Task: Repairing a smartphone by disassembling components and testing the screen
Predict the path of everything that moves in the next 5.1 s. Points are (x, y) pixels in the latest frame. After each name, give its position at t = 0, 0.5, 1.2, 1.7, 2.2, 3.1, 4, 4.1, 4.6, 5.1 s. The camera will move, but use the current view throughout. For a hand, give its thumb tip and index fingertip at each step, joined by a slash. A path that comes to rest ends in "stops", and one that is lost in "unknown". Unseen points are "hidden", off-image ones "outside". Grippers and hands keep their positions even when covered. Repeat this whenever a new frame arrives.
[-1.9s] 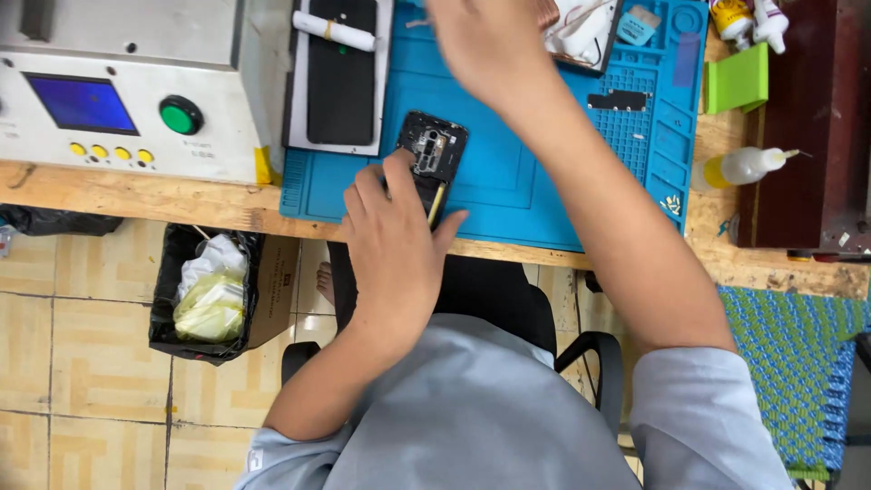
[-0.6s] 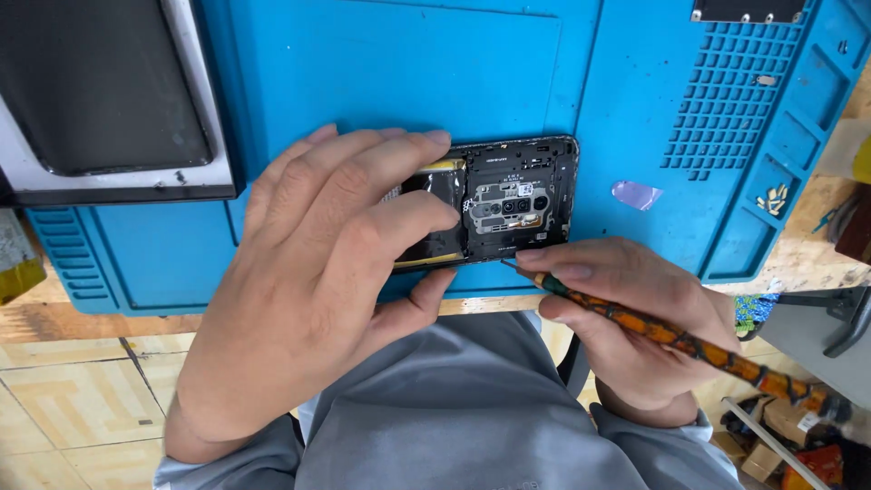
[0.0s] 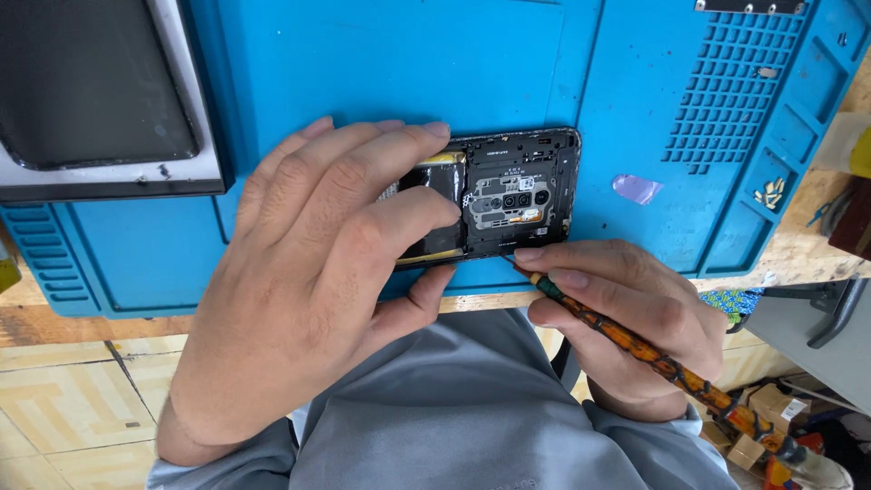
opened black smartphone with yellow-edged battery: (442, 201) (447, 204) (469, 205) (476, 214) (470, 215) (467, 221) (482, 200) (485, 201) (435, 213) (443, 185)
orange patterned pry tool with skull cap: (667, 367) (600, 396) (583, 395) (599, 410) (618, 398) (575, 406) (639, 382) (657, 382) (645, 138) (665, 139)
left hand: (460, 249)/(439, 207) (447, 230)/(466, 201) (440, 189)/(524, 185) (539, 250)/(563, 240) (568, 312)/(509, 171) (569, 319)/(524, 190) (524, 270)/(547, 247) (522, 272)/(552, 249) (436, 268)/(442, 229) (414, 252)/(434, 197)
right hand: (530, 319)/(567, 282) (507, 325)/(547, 302) (502, 323)/(545, 301) (510, 335)/(558, 311) (535, 327)/(576, 309) (533, 323)/(556, 311) (570, 330)/(584, 299) (591, 338)/(597, 311) (719, 244)/(763, 248) outside

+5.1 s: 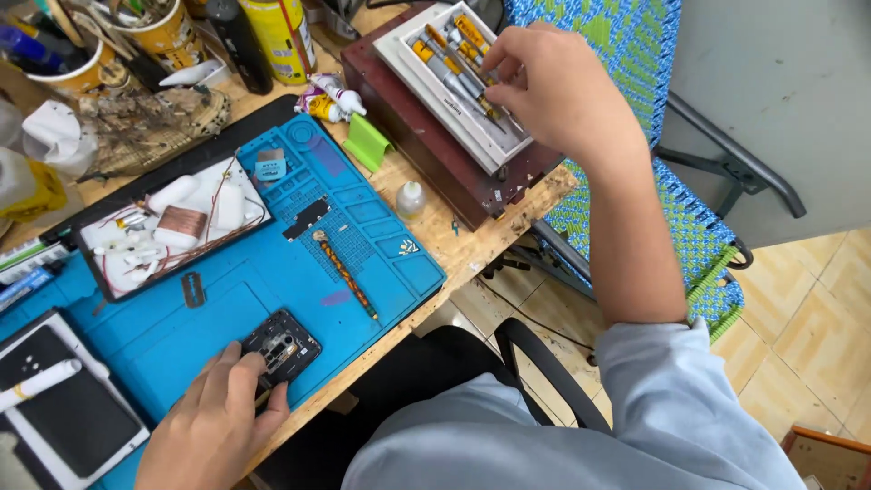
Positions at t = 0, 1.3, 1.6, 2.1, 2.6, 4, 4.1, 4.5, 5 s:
opened black smartphone with yellow-edged battery: (261, 362) (218, 375) (206, 372) (198, 374) (201, 373) (182, 394) stops
yellow precision screwdriver with gray cap: hidden (326, 279) (284, 309) (258, 327) (270, 364) (236, 361) (231, 360) (245, 347) (254, 324)
left hand: (287, 404)/(256, 370) (261, 371)/(247, 362) (266, 374)/(241, 362) (250, 372)/(239, 368) (272, 368)/(239, 354) outside/(230, 414) outside/(227, 392) (242, 416)/(238, 412) (199, 383)/(181, 397)
right hand: (501, 81)/(494, 71) (335, 301)/(321, 270) (289, 331)/(274, 293) (270, 346)/(240, 318) (273, 371)/(262, 355) (263, 379)/(253, 356) (258, 377)/(246, 352) (259, 347)/(236, 334) (264, 327)/(255, 298)

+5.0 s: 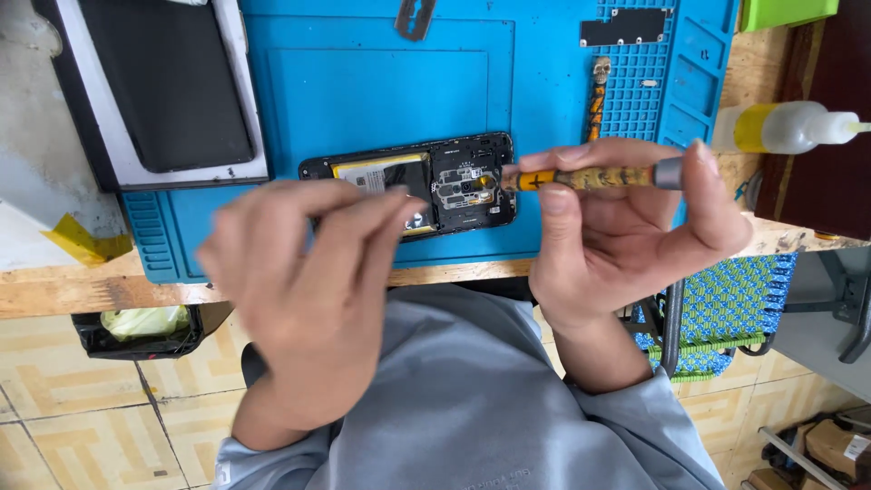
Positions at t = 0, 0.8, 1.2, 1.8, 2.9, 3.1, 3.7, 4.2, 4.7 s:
opened black smartphone with yellow-edged battery: (411, 191) (411, 191) (411, 191) (411, 191) (411, 191) (411, 191) (434, 172) (441, 171) (441, 177)
yellow precision screwdriver with gray cap: (588, 178) (527, 171) (529, 179) (526, 173) (712, 164) (713, 164) (707, 176) (709, 238) (563, 261)
left hand: (418, 183)/(392, 188) (470, 194)/(511, 110) (558, 175)/(517, 164) (380, 338)/(428, 160) (224, 111)/(221, 100) (176, 110)/(176, 85) (461, 229)/(477, 150) (462, 196)/(493, 167) (459, 200)/(470, 199)
right hand: (566, 180)/(687, 162) (515, 186)/(569, 158) (604, 279)/(566, 172) (612, 277)/(582, 175) (631, 171)/(771, 129) (634, 172)/(762, 127) (661, 190)/(754, 137) (709, 236)/(784, 190) (513, 250)/(547, 217)

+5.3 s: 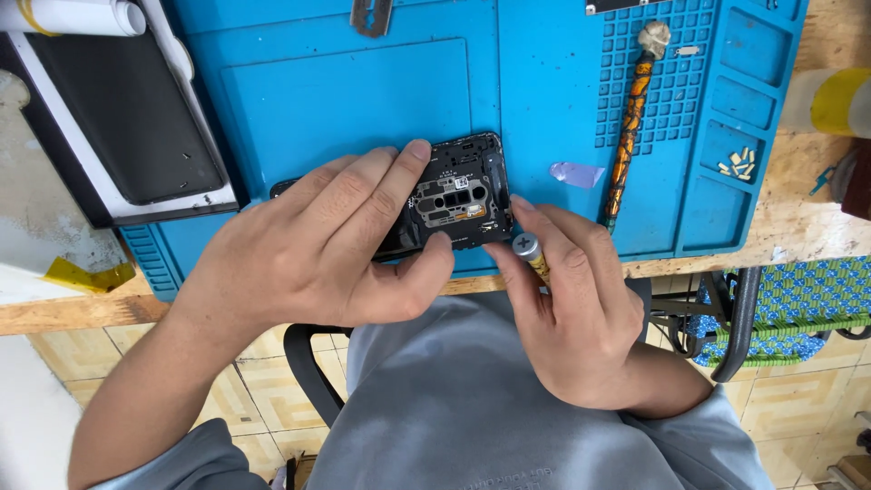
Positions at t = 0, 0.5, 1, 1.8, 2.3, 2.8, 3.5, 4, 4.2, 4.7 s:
opened black smartphone with yellow-edged battery: (395, 204) (402, 199) (395, 205) (386, 226) (386, 226) (392, 221) (403, 211) (398, 192) (407, 189) (416, 184)
yellow precision screwdriver with gray cap: (536, 261) (547, 268) (531, 253) (560, 299) hidden hidden hidden hidden hidden hidden
black motherboard cover with graphite sheet: (449, 197) (417, 147) (415, 87) outside (92, 30) (132, 88) stops
left hand: (436, 234)/(433, 184) (399, 174)/(414, 143) (385, 96)/(380, 105) outside (20, 58)/outside (380, 273)/(355, 173) (450, 262)/(342, 239) (432, 298)/(363, 276) (446, 296)/(373, 274) (452, 300)/(375, 271)
right hand: (487, 247)/(526, 211) (498, 243)/(530, 212) (491, 234)/(525, 205) (516, 280)/(556, 225) unknown

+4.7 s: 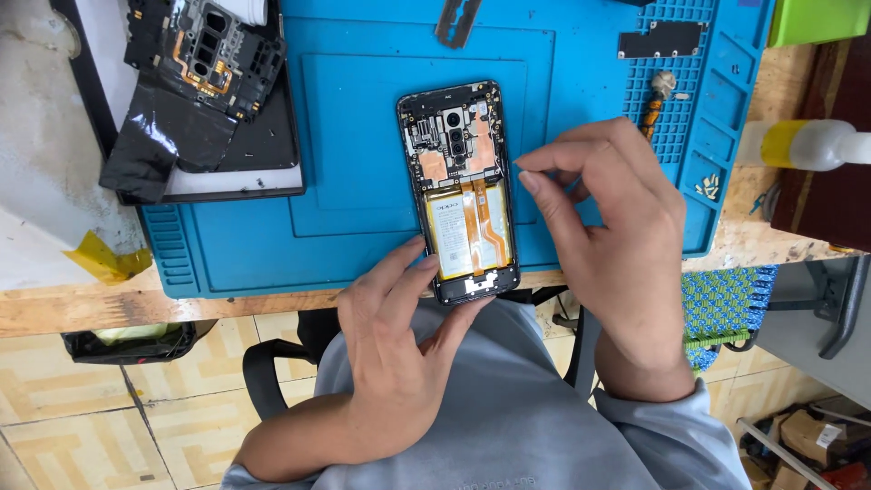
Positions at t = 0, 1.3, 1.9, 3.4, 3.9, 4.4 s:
opened black smartphone with yellow-edged battery: (457, 191) (456, 173) (459, 167) (455, 179) (457, 145) (460, 166)
left hand: (481, 300)/(425, 268) (478, 289)/(422, 255) (476, 280)/(415, 246) (487, 275)/(434, 129) (489, 254)/(475, 178) (469, 270)/(496, 262)
right hand: (528, 166)/(526, 162) (496, 163)/(499, 162) (467, 151)/(464, 149) unknown

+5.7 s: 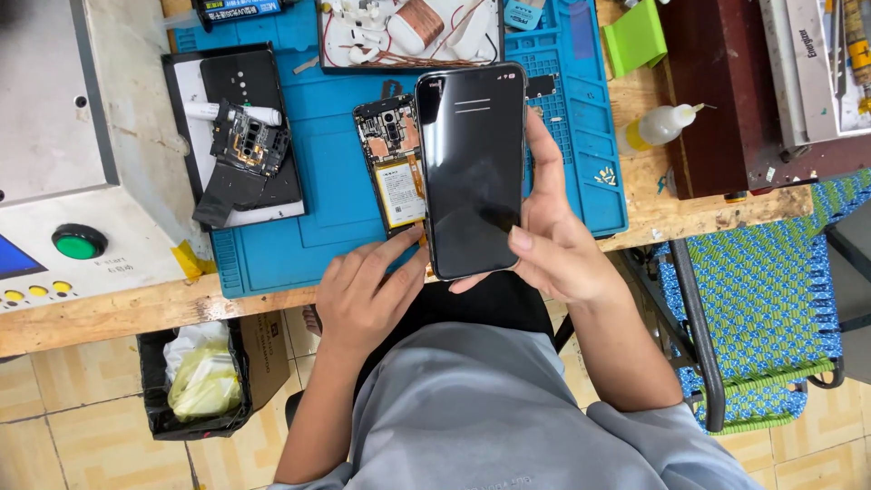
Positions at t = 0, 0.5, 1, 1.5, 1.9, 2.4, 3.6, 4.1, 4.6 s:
working smartphone in clear case: (471, 170) (465, 169) (456, 195) (462, 204) (493, 222) (470, 218) (455, 198) (439, 204) (447, 203)
left hand: (422, 255)/(427, 247) (422, 261)/(419, 259) (423, 273)/(411, 275) (416, 258)/(423, 258) (420, 256)/(435, 252) (421, 258)/(430, 256) (408, 261)/(408, 270) (404, 265)/(404, 276) (406, 263)/(401, 284)
right hand: (512, 234)/(529, 114) (488, 272)/(478, 154) (495, 230)/(466, 161) (483, 226)/(466, 176) (476, 221)/(482, 182) (491, 230)/(472, 187) (492, 277)/(460, 165) (462, 273)/(446, 169) (483, 289)/(453, 181)

